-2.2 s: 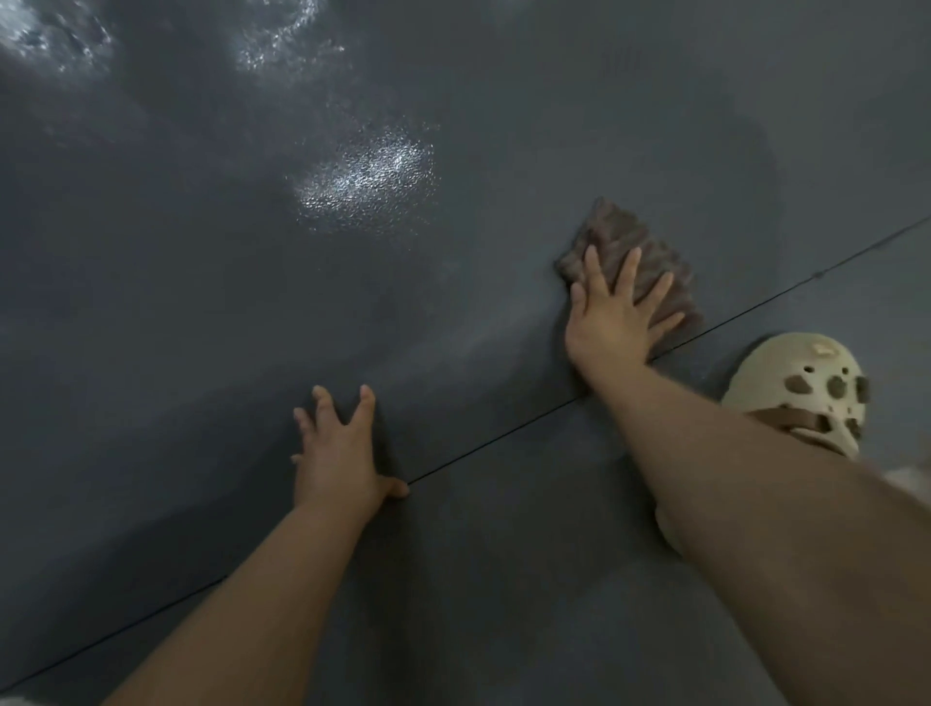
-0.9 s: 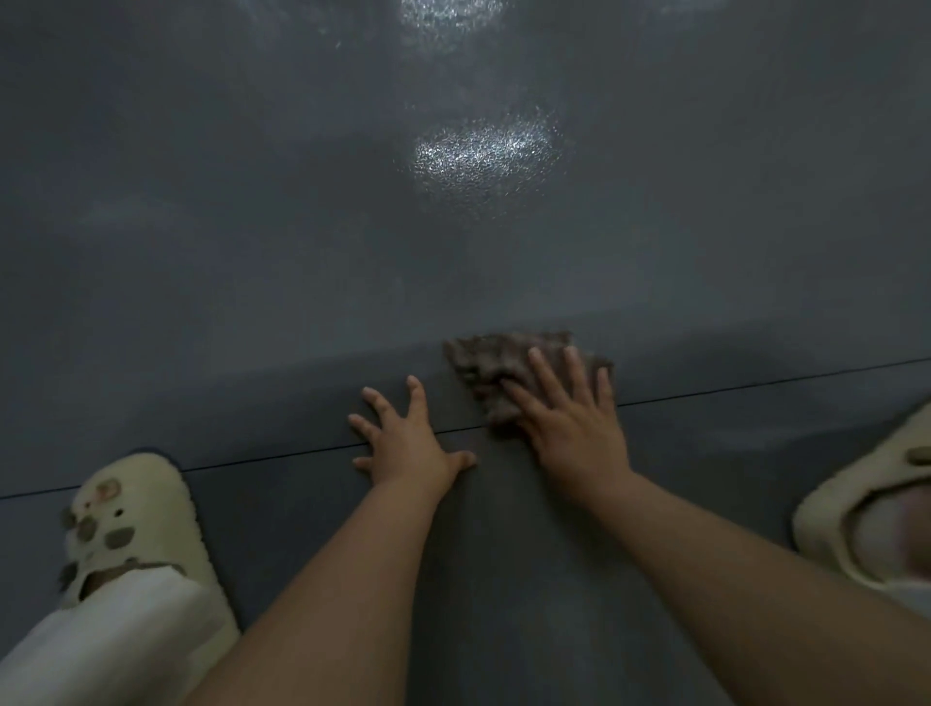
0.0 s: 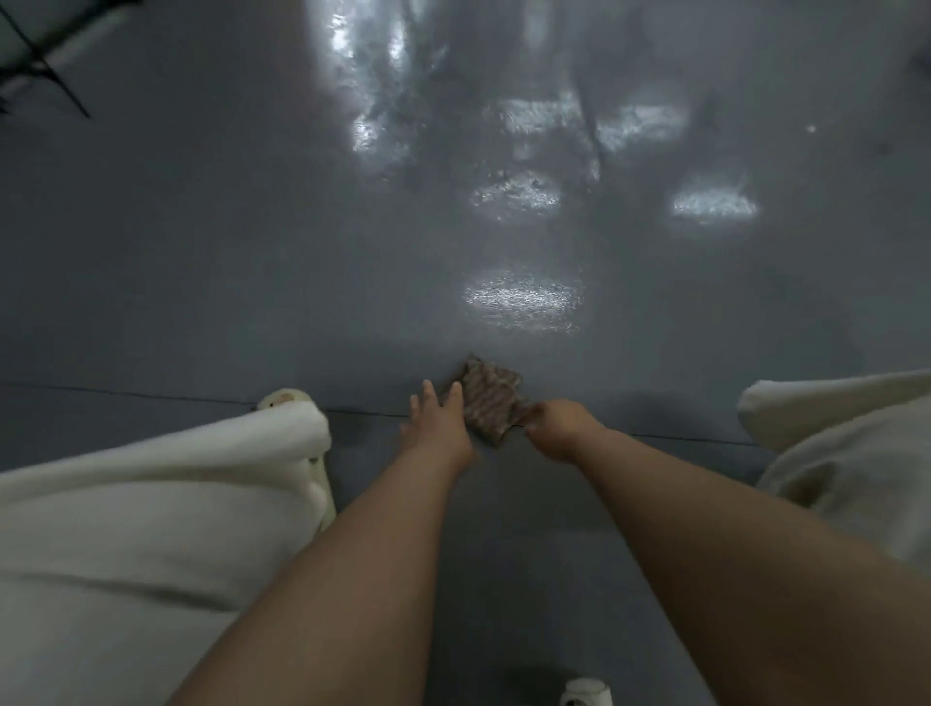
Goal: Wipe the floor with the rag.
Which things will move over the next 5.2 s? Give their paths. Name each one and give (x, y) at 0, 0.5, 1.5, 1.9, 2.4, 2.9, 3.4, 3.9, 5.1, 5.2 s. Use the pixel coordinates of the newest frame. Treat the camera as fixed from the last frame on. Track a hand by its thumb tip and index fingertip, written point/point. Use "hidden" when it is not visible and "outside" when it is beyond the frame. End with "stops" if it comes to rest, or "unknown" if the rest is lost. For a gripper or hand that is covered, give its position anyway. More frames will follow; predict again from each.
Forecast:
brown rag: (492, 399) (474, 391) (483, 335) (346, 336) (339, 319) (237, 398) (342, 379) (277, 419) (497, 325) (494, 322)
left hand: (469, 447)/(450, 376) (462, 439)/(448, 377) (504, 356)/(503, 329) (366, 347)/(347, 327) (373, 324)/(348, 303) (271, 394)/(244, 385) (368, 391)/(347, 365) (324, 416)/(295, 406) (492, 332)/(494, 345) (496, 327)/(501, 335)
right hand: (525, 426)/(524, 422) (474, 401)/(480, 392) (502, 352)/(512, 335) (424, 342)/(428, 321) (406, 354)/(415, 330) (409, 355)/(416, 334) (417, 376)/(423, 355) (440, 368)/(444, 349) (509, 327)/(522, 320) (507, 327)/(518, 324)

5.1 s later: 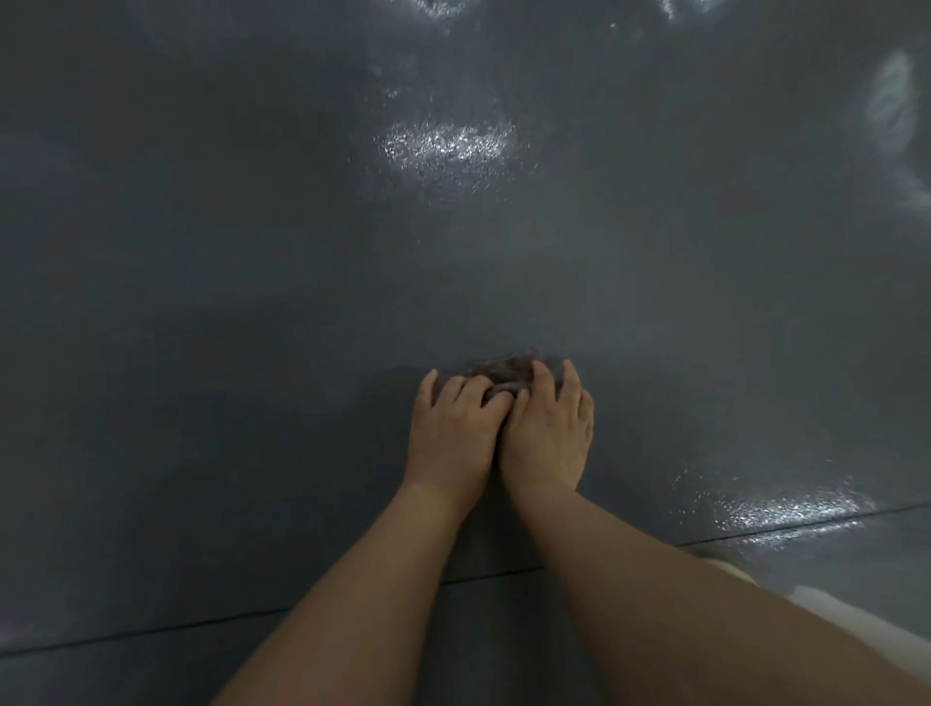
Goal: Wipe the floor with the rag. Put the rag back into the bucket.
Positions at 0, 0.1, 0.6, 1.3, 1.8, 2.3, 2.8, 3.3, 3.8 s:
brown rag: (502, 380) (499, 382) (676, 476) hidden hidden hidden hidden hidden hidden
left hand: (501, 416)/(502, 418) (510, 408)/(513, 403) (664, 504)/(681, 465) unknown
right hand: (527, 386)/(541, 354) (527, 398)/(538, 370) (694, 401)/(657, 424) unknown

